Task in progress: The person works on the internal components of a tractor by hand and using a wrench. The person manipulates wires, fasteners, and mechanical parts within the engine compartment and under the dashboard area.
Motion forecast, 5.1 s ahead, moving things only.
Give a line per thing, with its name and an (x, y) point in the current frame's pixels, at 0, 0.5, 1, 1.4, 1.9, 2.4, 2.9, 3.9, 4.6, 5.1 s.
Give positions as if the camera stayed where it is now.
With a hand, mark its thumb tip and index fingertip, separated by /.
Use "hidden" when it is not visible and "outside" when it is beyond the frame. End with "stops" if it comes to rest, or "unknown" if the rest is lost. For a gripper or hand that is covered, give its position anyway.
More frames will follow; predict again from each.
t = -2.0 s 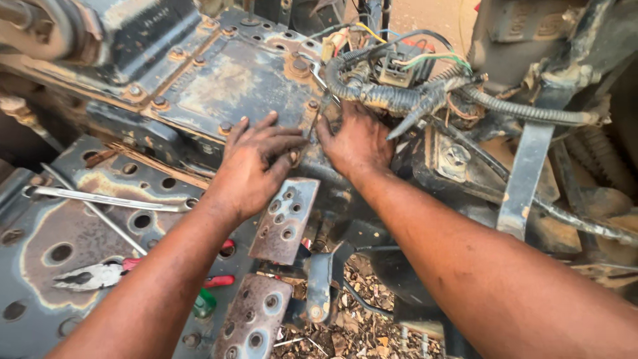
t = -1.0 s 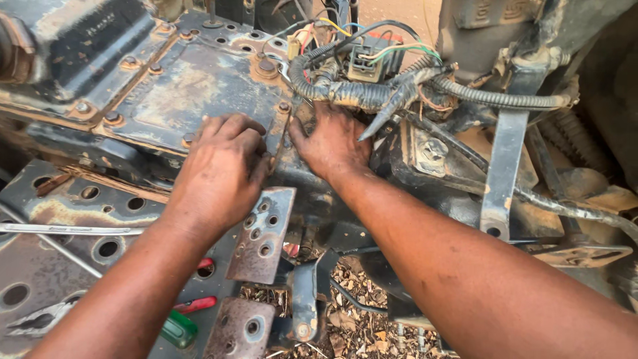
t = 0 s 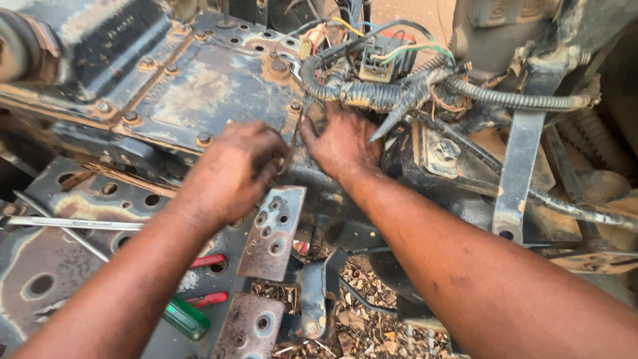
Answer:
silver combination wrench: (301, 82) (302, 76) (299, 76) (304, 84) (313, 147) (328, 166) (324, 157) (313, 140) (319, 150) (323, 157)
left hand: (283, 164)/(282, 152) (279, 155)/(267, 149) (274, 158)/(257, 151) (274, 155)/(262, 135) (270, 160)/(270, 152) (273, 145)/(264, 144) (278, 132)/(267, 126) (274, 102)/(260, 89) (281, 123)/(264, 108) (280, 124)/(263, 112)
right hand: (302, 124)/(328, 104) (303, 120)/(329, 110) (298, 118)/(326, 87) (309, 119)/(335, 124) (330, 167)/(335, 170) (319, 162)/(342, 180) (326, 172)/(316, 150) (322, 164)/(309, 135) (326, 171)/(315, 143) (329, 176)/(326, 149)

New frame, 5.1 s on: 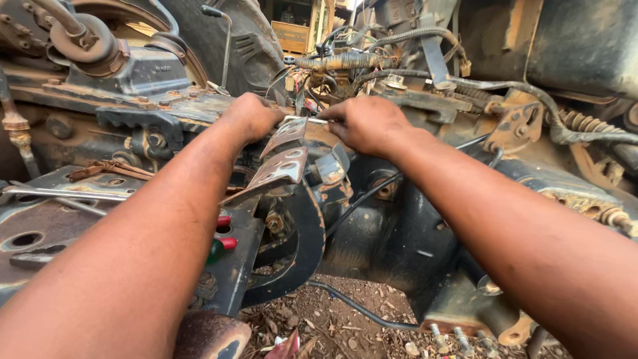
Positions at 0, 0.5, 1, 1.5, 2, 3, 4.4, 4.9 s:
silver combination wrench: (321, 122) (333, 120) (345, 118) (346, 117) (347, 126) (345, 110) (345, 106) (333, 134)
left hand: (283, 115)/(268, 117) (280, 111)/(265, 114) (283, 109)/(271, 112) (280, 99)/(272, 112) (284, 113)/(266, 114) (283, 107)/(272, 107) stops
right hand: (327, 133)/(322, 120) (337, 136)/(327, 131) (378, 108)/(376, 109) (388, 105)/(371, 113) (387, 112)/(374, 123) (385, 99)/(372, 103) (377, 93)/(366, 102) (358, 131)/(342, 145)

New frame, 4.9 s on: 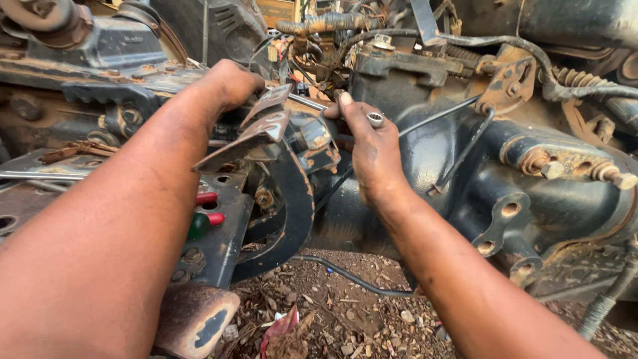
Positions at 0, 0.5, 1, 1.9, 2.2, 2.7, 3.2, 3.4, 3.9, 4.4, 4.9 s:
silver combination wrench: (319, 106) (332, 89) (331, 95) (313, 108) (327, 90) (328, 91) (308, 97) (327, 96) (333, 94) (327, 97) (334, 107)
left hand: (267, 84)/(257, 87) (264, 87)/(252, 89) (267, 70)/(253, 77) (262, 82)/(249, 86) (260, 83)/(253, 91) (263, 81)/(246, 83) (263, 84)/(249, 88) (261, 80)/(252, 90) (262, 89)/(247, 90) (261, 75)/(251, 85) (268, 84)/(250, 87)
right hand: (344, 101)/(328, 117) (367, 79)/(357, 86) (358, 85)/(339, 92) (337, 92)/(318, 100) (368, 73)/(344, 81) (371, 81)/(356, 88) (324, 97)/(315, 112) (363, 86)/(342, 98) (371, 80)/(354, 92) (369, 89)/(350, 101) (370, 99)/(351, 107)

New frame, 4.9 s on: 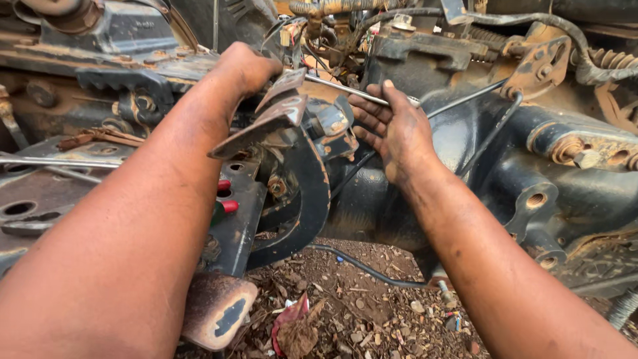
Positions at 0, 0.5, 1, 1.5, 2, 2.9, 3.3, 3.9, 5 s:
silver combination wrench: (351, 92) (334, 116) (334, 116) (334, 116) (334, 116) (334, 116) (336, 109) (337, 98) (331, 98)
left hand: (280, 68)/(261, 72) (279, 69)/(258, 70) (275, 65)/(256, 65) (271, 61)/(258, 62) (274, 61)/(256, 61) (271, 61)/(251, 60) (270, 62)/(252, 60) (270, 69)/(253, 67) (268, 63)/(251, 68)
right hand: (389, 83)/(368, 92) (428, 129)/(414, 122) (493, 202)/(483, 177) (462, 244)/(456, 214) (456, 241)/(449, 214) (358, 91)/(368, 76) (337, 125)/(329, 106) (369, 103)/(363, 99) (367, 104)/(359, 95)

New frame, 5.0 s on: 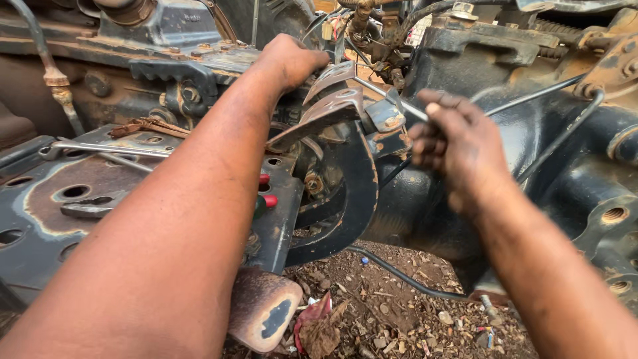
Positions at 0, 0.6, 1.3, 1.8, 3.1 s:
silver combination wrench: (395, 99) (391, 92) (400, 96) (399, 45) (346, 94)
left hand: (324, 62)/(305, 67) (324, 60)/(305, 61) (327, 62)/(306, 64) (333, 60)/(311, 58) (322, 95)/(311, 93)
right hand: (434, 106)/(423, 97) (424, 98)/(408, 101) (442, 92)/(424, 99) (415, 58)/(408, 49) (353, 106)/(361, 96)

